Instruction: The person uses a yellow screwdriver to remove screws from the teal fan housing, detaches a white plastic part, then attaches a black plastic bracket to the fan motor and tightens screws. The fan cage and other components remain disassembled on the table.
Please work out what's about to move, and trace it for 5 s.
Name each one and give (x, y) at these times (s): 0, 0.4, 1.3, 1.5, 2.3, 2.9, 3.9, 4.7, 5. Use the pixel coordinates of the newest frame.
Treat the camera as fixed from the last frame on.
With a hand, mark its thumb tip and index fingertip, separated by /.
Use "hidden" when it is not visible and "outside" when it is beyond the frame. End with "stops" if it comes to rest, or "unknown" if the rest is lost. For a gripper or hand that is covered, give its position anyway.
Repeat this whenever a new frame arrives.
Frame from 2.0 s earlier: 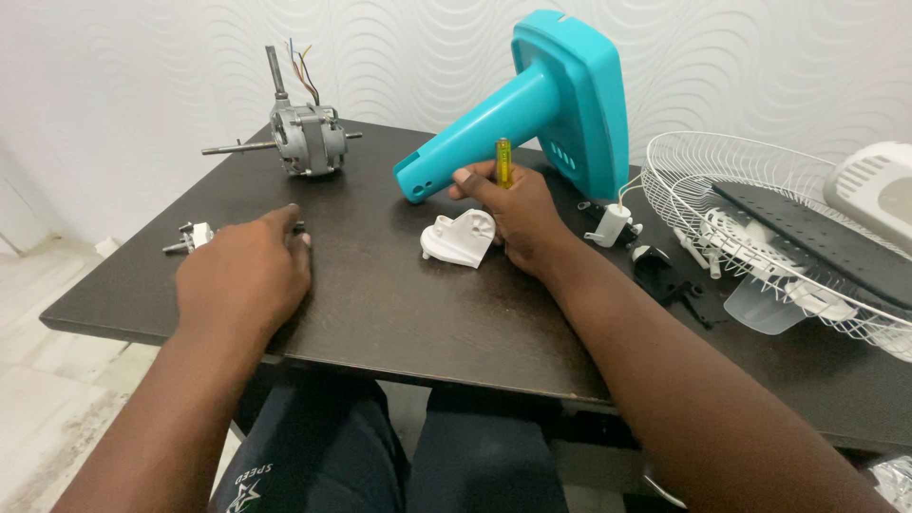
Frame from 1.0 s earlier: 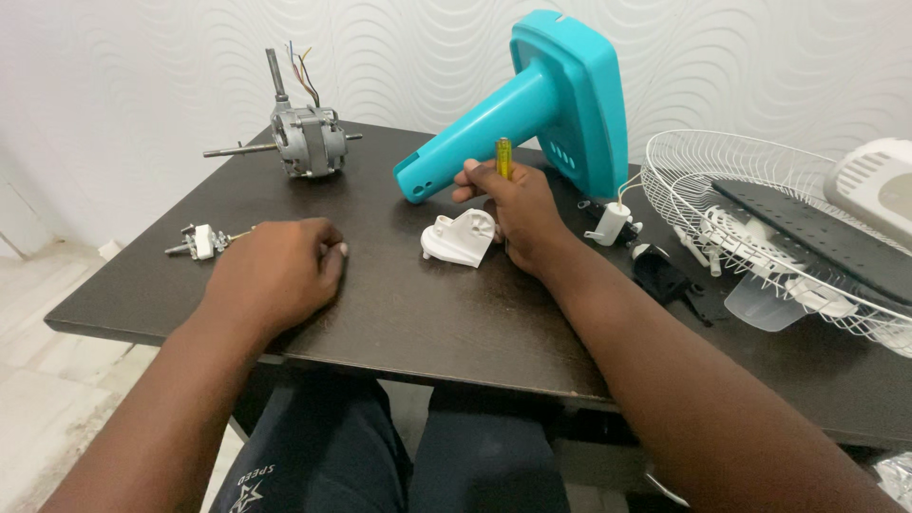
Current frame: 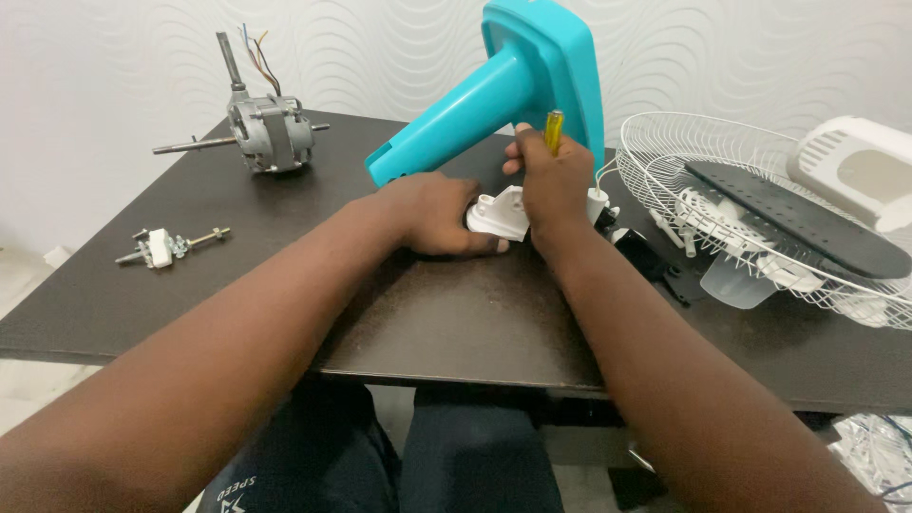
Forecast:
yellow screwdriver: (553, 143) (564, 139) (452, 185) (455, 174) (473, 181) (484, 178) (488, 172) (459, 195) (448, 194)
white plastic neck joint: (500, 214) (500, 209) (543, 203) (544, 201) (556, 201) (577, 220) (568, 224) stops
left hand: (499, 252)/(466, 215) (502, 243)/(475, 201) (464, 224)/(454, 214) (466, 223)/(450, 209) (468, 231)/(446, 223) (476, 230)/(463, 213) (469, 182)/(457, 151) (430, 175)/(399, 122) (430, 177)/(400, 129)
right hand: (522, 128)/(515, 151) (538, 115)/(534, 143) (424, 181)/(437, 166) (422, 170)/(445, 162) (453, 160)/(472, 173) (481, 176)/(500, 184) (474, 156)/(492, 179) (437, 189)/(456, 199) (435, 199)/(449, 201)

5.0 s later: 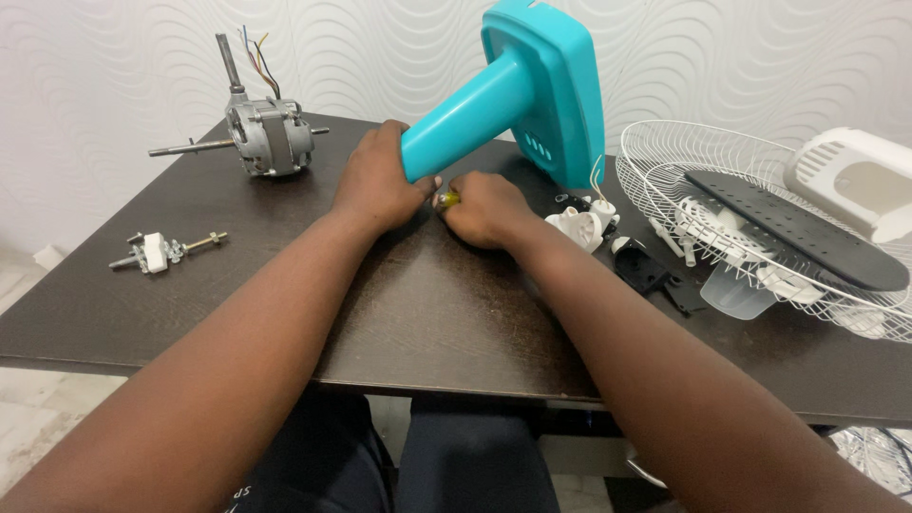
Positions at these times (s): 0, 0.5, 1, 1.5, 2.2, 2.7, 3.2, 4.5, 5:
yellow screwdriver: (452, 198) (448, 196) (456, 188) (468, 179) (476, 168) stops
teal fan base: (514, 86) (514, 85) (500, 84) (481, 99) (507, 107) (518, 107) (523, 108) (541, 113) (540, 115)
left hand: (434, 181)/(405, 133) (435, 146)/(406, 139) (427, 134)/(405, 147) (417, 134)/(389, 143) (432, 141)/(418, 145) (432, 141)/(414, 149) (419, 135)/(397, 159) (429, 178)/(406, 136) (387, 134)/(370, 124)
right hand: (439, 202)/(453, 205) (431, 199)/(447, 193) (440, 187)/(452, 186) (450, 174)/(464, 169) (452, 151)/(479, 114) (447, 154)/(466, 120) (449, 155)/(470, 118) (456, 152)/(479, 115) (458, 152)/(485, 118)

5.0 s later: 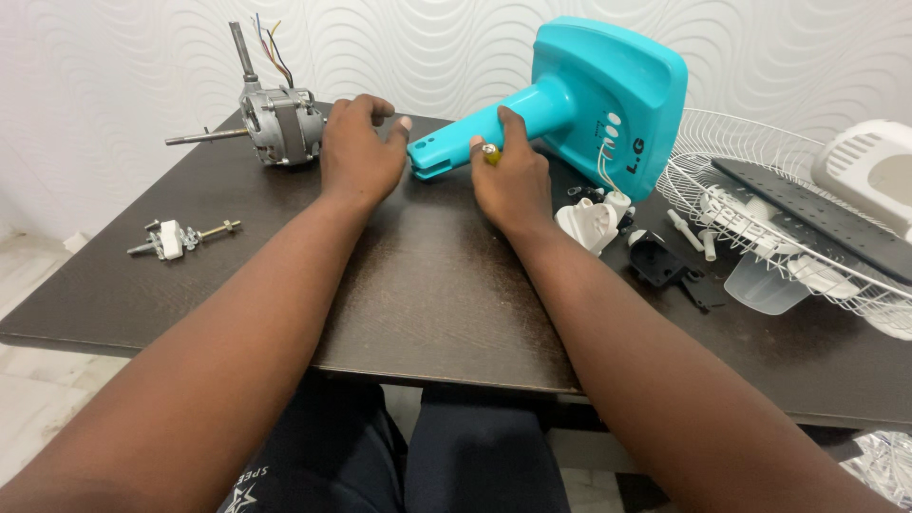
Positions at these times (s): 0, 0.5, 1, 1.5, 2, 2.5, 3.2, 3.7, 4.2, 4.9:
yellow screwdriver: (493, 157) (492, 154) (461, 184) (449, 190) (439, 196) (399, 200) (387, 194) (384, 187) stops
metal fan motor: (284, 127) (284, 127) (284, 127) (286, 113) (331, 118) (344, 122) (350, 132) (352, 129) (347, 126) (341, 127)
left hand: (404, 123)/(386, 113) (403, 125)/(388, 116) (376, 106)/(367, 96) (320, 111)/(225, 71) (375, 120)/(287, 98) (384, 115)/(304, 104) (345, 91)/(310, 114) (326, 86)/(304, 112) (303, 96)/(304, 135) (293, 115)/(292, 131)
right hand: (476, 142)/(504, 107) (474, 139)/(498, 121) (414, 173)/(428, 190) (403, 181)/(422, 201) (391, 186)/(410, 205) (372, 209)/(398, 200) (375, 204)/(392, 192) (361, 191)/(383, 172) (364, 180)/(391, 154) (351, 179)/(377, 179)

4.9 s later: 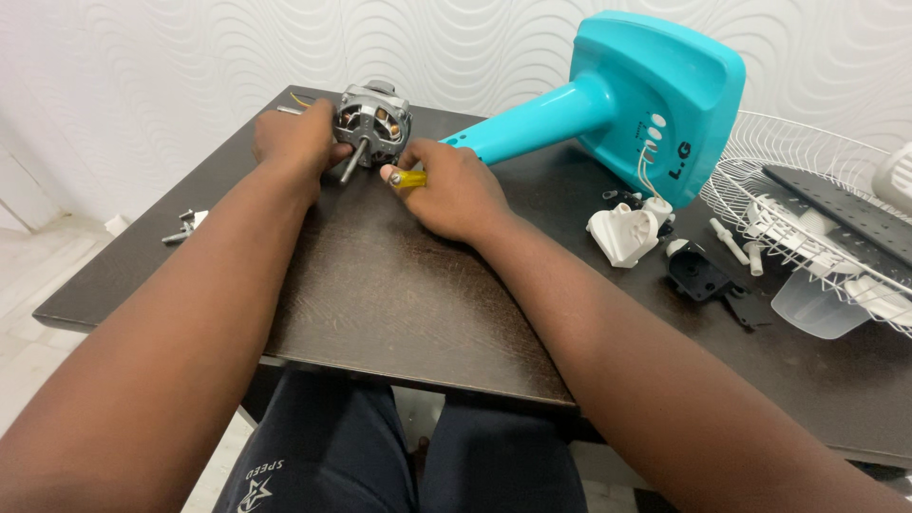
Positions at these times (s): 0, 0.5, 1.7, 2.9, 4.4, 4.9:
yellow screwdriver: (415, 180) (407, 184) (407, 176) (424, 163) (444, 149) (437, 152)
metal fan motor: (373, 121) (375, 122) (375, 118) (375, 118) (347, 104) (333, 100)
left hand: (326, 108)/(324, 124) (327, 109)/(317, 127) (319, 115)/(315, 122) (328, 119)/(311, 111) (370, 105)/(305, 105) (365, 98)/(281, 88)
right hand: (381, 175)/(407, 175) (362, 173)/(408, 204) (389, 188)/(412, 185) (406, 161)/(423, 164) (429, 119)/(438, 108) (416, 123)/(424, 123)

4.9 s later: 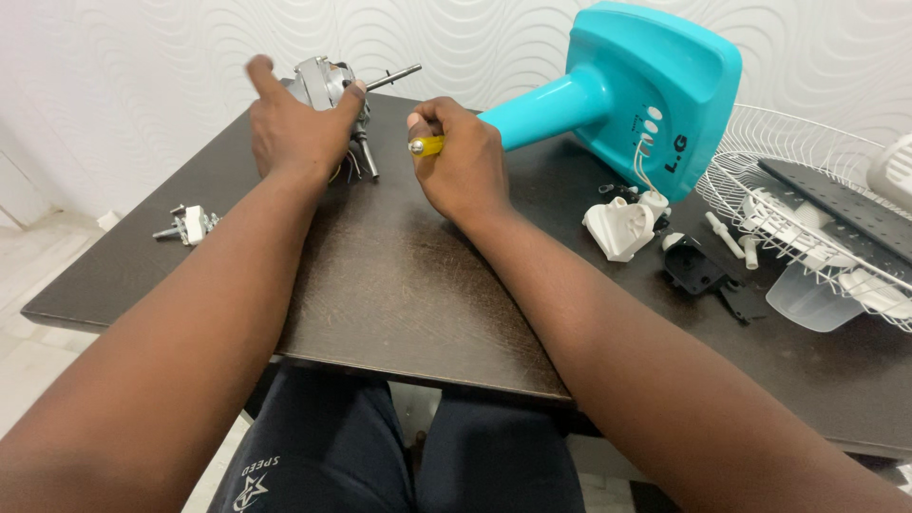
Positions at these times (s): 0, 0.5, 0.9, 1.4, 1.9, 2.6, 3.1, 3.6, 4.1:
yellow screwdriver: (432, 145) (407, 179) (408, 178) (409, 175) (410, 176) (408, 187) (459, 205) (499, 198) (509, 204)
metal fan motor: (326, 94) (331, 98) (335, 102) (319, 107) (333, 118) (352, 122) (367, 118) stops
left hand: (359, 92)/(274, 82) (380, 96)/(289, 87) (354, 97)/(296, 94) (341, 86)/(261, 103) (321, 75)/(279, 102) (341, 81)/(311, 90) (399, 85)/(384, 73) (467, 163)/(457, 150) (492, 201)/(491, 183)
right hand: (410, 117)/(418, 117) (385, 167)/(388, 163) (387, 165)/(392, 161) (389, 163)/(393, 161) (389, 165)/(394, 163) (408, 193)/(406, 182) (458, 213)/(456, 201) (484, 211)/(486, 191) (496, 223)/(505, 191)

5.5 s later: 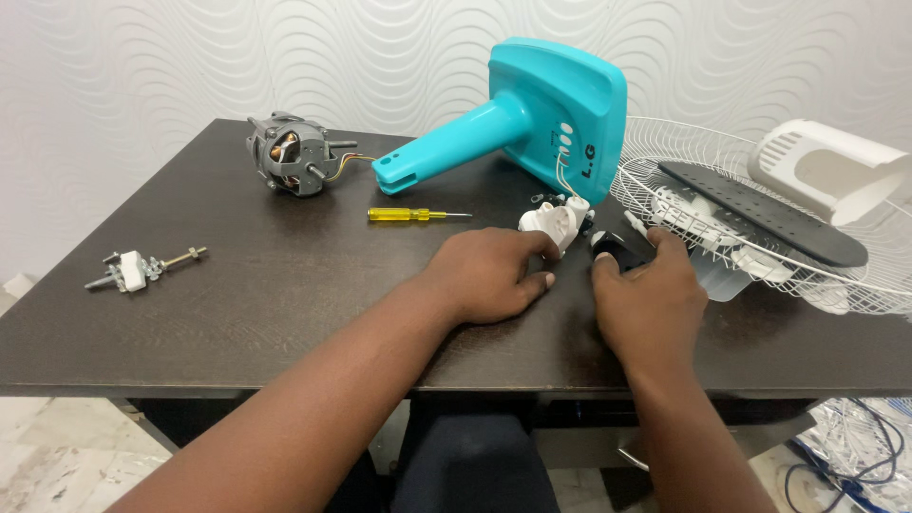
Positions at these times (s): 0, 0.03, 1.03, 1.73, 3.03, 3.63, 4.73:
black plastic gearbox bracket: (621, 252) (621, 252) (502, 255) (337, 213) (330, 186) (338, 178) (321, 183)
left hand: (547, 283)/(551, 261) (546, 283)/(551, 260) (482, 264)/(457, 256) (322, 221)/(300, 230) (282, 179)/(278, 160) (322, 199)/(310, 185) (275, 176)/(271, 161)
right hand: (604, 259)/(646, 236) (604, 257)/(650, 235) (505, 263)/(518, 251) (344, 210)/(355, 218) (344, 174)/(347, 179) (364, 154)/(353, 175) (347, 171)/(347, 180)

